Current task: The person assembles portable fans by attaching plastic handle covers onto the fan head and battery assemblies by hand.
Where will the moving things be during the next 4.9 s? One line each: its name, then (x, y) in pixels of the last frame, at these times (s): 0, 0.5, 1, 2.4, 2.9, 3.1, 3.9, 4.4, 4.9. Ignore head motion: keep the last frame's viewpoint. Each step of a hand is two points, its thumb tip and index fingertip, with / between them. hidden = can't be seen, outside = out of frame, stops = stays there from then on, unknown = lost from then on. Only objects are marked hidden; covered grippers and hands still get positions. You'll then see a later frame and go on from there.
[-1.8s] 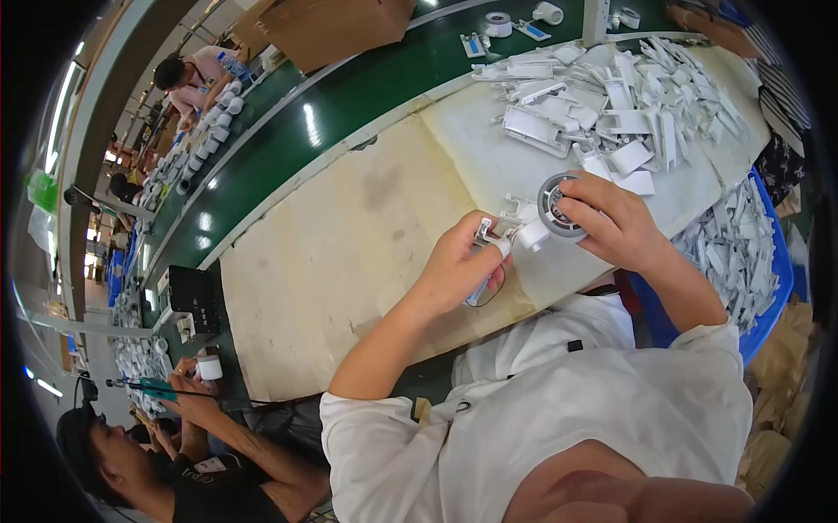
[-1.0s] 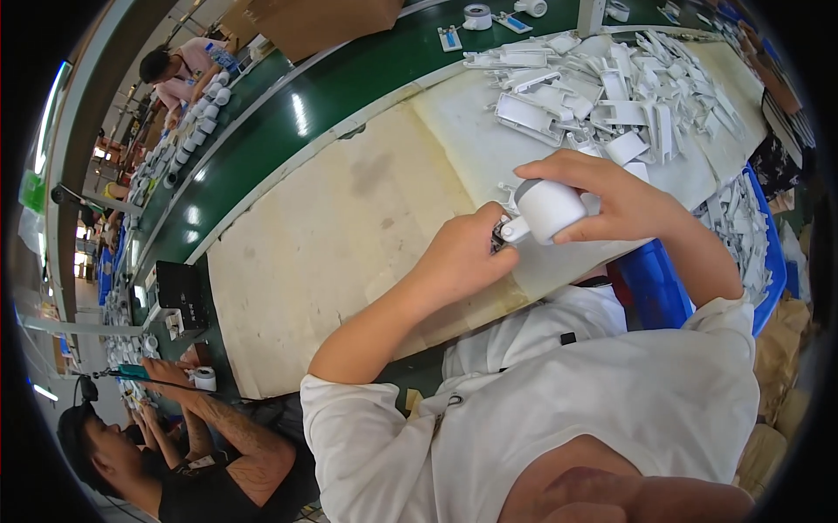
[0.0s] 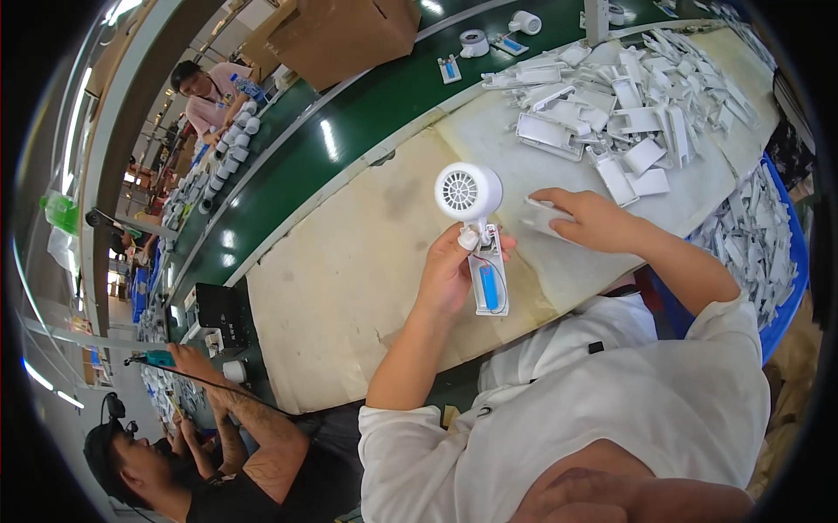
white portable fan assembly: (479, 229) (520, 243) (533, 227) (536, 221) (540, 225) (528, 228) (506, 235) (438, 211) (458, 238)
white plastic handle cover: (545, 217) hidden hidden hidden hidden hidden (568, 216) (527, 230) (495, 235)
left hand: (470, 231)/(493, 224) (511, 261)/(504, 243) (518, 235)/(519, 231) (523, 235)/(519, 228) (522, 247)/(514, 234) (522, 249)/(514, 229) (503, 239)/(510, 233) (443, 213)/(448, 196) (465, 244)/(455, 215)
right hand: (562, 231)/(545, 201) (553, 264)/(524, 194) (577, 224)/(556, 187) (582, 214)/(550, 217) (578, 238)/(566, 181) (572, 240)/(552, 160) (543, 219)/(515, 176) (537, 247)/(521, 194) (516, 257)/(492, 205)

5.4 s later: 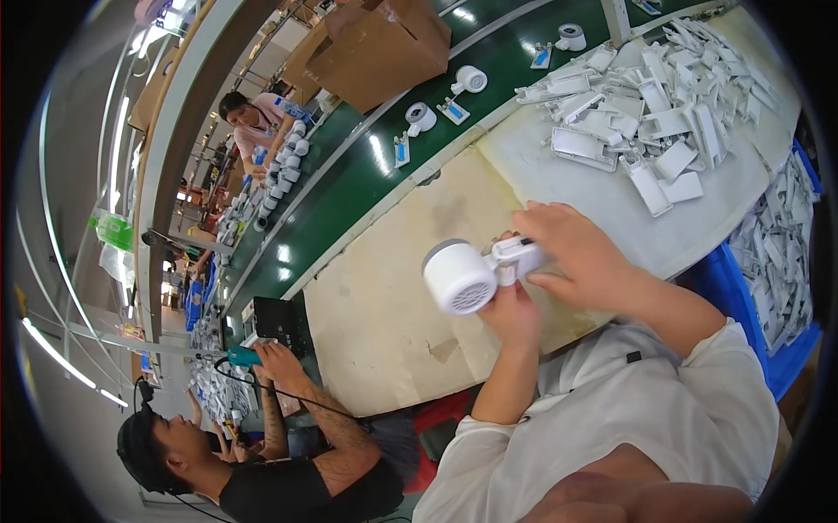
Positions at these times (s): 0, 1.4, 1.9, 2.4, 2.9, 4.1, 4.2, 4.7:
white portable fan assembly: (490, 267) (477, 290) (545, 241) (554, 253) (551, 245) stops
white portable fan assembly: (412, 131) (412, 131) (412, 131) (368, 156) (363, 145) (525, 248) (527, 251) (530, 257)
white plastic handle cover: (521, 256) (525, 284) (571, 242) stops
left hand: (502, 267)/(487, 245) (492, 297)/(486, 263) (473, 229)/(474, 224) (378, 181)/(365, 187) (373, 145)/(391, 146) (540, 254)/(534, 244) (540, 256)/(536, 244) (549, 263)/(540, 241)
right hand: (545, 262)/(530, 217) (543, 298)/(557, 282) (579, 259)/(577, 236) (583, 255)/(566, 222) (577, 231)/(557, 187) (608, 221)/(580, 170) (610, 223)/(582, 174) (612, 245)/(572, 193)

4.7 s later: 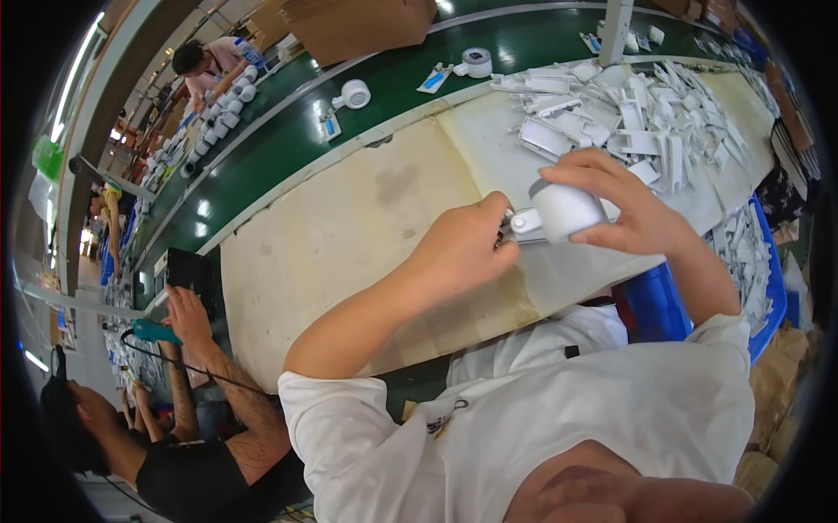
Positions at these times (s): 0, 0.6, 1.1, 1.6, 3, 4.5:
white portable fan assembly: (530, 221) (536, 224) (497, 202) (524, 232) (528, 240) (460, 215)
white plastic handle cover: hidden hidden (599, 169) hidden hidden (513, 228)
left hand: (505, 244)/(498, 221) (531, 250)/(526, 236) (478, 208)/(503, 206) (502, 242)/(496, 223) (512, 265)/(508, 242) (457, 222)/(461, 201)
right hand: (581, 236)/(553, 175) (576, 217)/(542, 169) (605, 194)/(603, 170) (561, 245)/(548, 200) (571, 250)/(541, 179) (519, 259)/(497, 211)

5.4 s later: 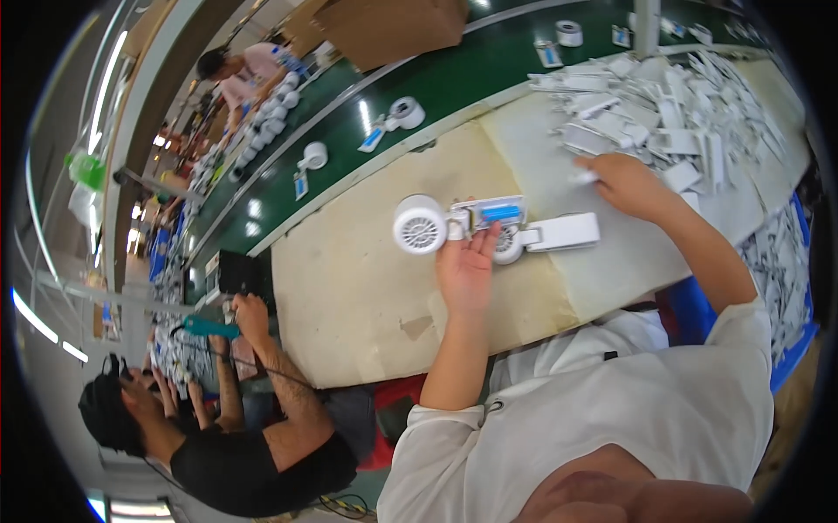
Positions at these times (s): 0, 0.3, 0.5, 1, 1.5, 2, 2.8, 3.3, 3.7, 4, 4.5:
white portable fan assembly: (529, 238) (529, 238) (529, 238) (529, 238) (529, 238) (509, 228) (506, 213) (510, 235) stops
white portable fan assembly: (453, 222) (457, 226) (472, 238) (446, 240) (443, 239) (252, 265) (261, 357) stops
white portable fan assembly: (306, 165) (306, 165) (306, 165) (306, 165) (306, 165) (306, 165) (323, 107) (448, 124) (530, 170) (548, 191) (580, 209)
white portable fan assembly: (390, 124) (390, 124) (390, 124) (390, 124) (390, 124) (390, 124) (390, 124) (482, 142) (496, 160) (504, 172) (504, 172)
white plastic handle cover: (587, 173) (509, 237) (496, 240) (498, 240) (488, 254) (379, 287) (278, 317) (278, 317) (278, 317) hidden hidden
left hand: (447, 227)/(457, 204) (452, 228)/(460, 206) (472, 239)/(470, 215) (446, 243)/(451, 222) (443, 246)/(441, 228) (284, 275)/(268, 264) (333, 151)/(310, 142) (439, 117)/(448, 108) (467, 125)/(495, 119) (486, 189)/(566, 195) (562, 264)/(559, 227)
right hand: (605, 191)/(579, 173) (529, 259)/(500, 209) (509, 255)/(483, 209) (520, 250)/(519, 235) (503, 287)/(517, 267) (518, 268)/(507, 252) (499, 219)/(486, 200) (516, 189)/(507, 168) (555, 186)/(528, 106) (577, 207)/(586, 91) (638, 197)/(608, 164)

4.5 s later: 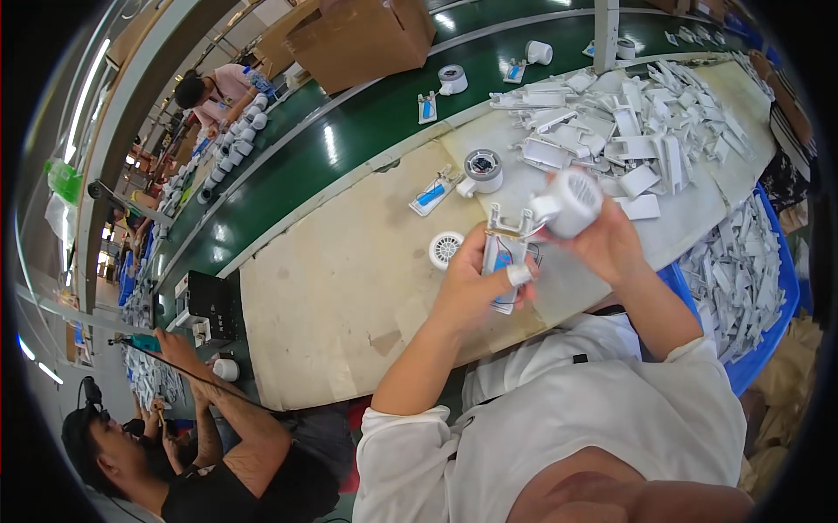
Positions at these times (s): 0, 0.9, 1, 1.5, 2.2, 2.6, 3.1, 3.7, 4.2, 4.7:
white portable fan assembly: (542, 220) (566, 260) (565, 260) (571, 256) (572, 243) (582, 276) (587, 281) (568, 249) (571, 280) (520, 230)
left hand: (525, 268)/(521, 235) (530, 276)/(530, 254) (534, 276)/(527, 255) (530, 272)/(524, 241) (539, 274)/(530, 242) (552, 277)/(554, 272) (553, 285)/(558, 274) (545, 269)/(533, 243) (544, 304)/(540, 290) (505, 237)/(519, 227)
right hand: (596, 200)/(566, 172) (603, 239)/(593, 227) (604, 239)/(592, 225) (601, 256)/(598, 213) (605, 272)/(601, 202) (619, 220)/(629, 239) (619, 226)/(630, 256) (611, 260)/(573, 209) (590, 288)/(559, 238) (641, 189)/(618, 164)

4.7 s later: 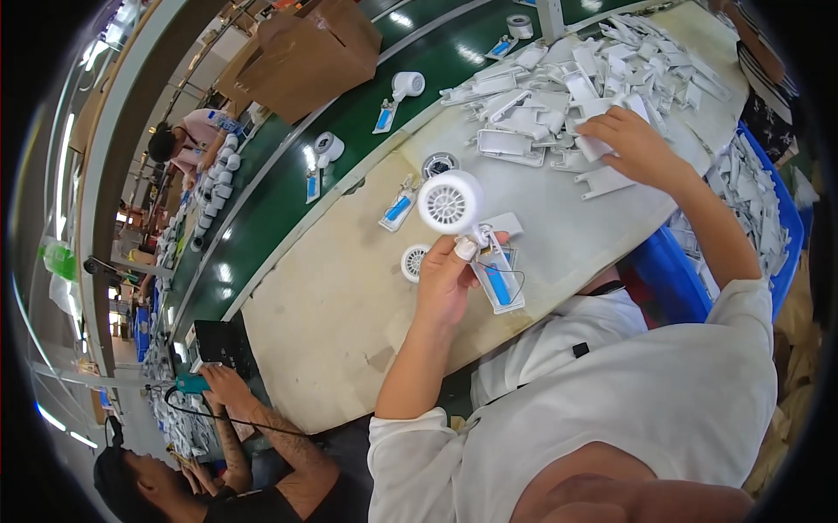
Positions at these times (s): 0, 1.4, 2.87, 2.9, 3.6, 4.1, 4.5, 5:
white portable fan assembly: (471, 235) (432, 259) (274, 337) stops
white portable fan assembly: (322, 161) (322, 161) (288, 211) (285, 212) (430, 210) (508, 259) stops
white plastic handle cover: (593, 144) (475, 251) (274, 356) (274, 356) (274, 356) (274, 356) (274, 356) hidden
left hand: (466, 242)/(482, 227) (438, 258)/(430, 237) (287, 228)/(283, 232) (285, 231)/(282, 234) (392, 196)/(431, 188) (491, 264)/(504, 257) (506, 278)/(509, 263) (505, 281)/(498, 256)
right hand: (610, 158)/(579, 137) (496, 252)/(482, 214) (503, 230)/(493, 222) (500, 232)/(489, 222) (481, 255)/(473, 167) (563, 212)/(554, 237) (565, 217)/(557, 250) (571, 213)/(538, 227)

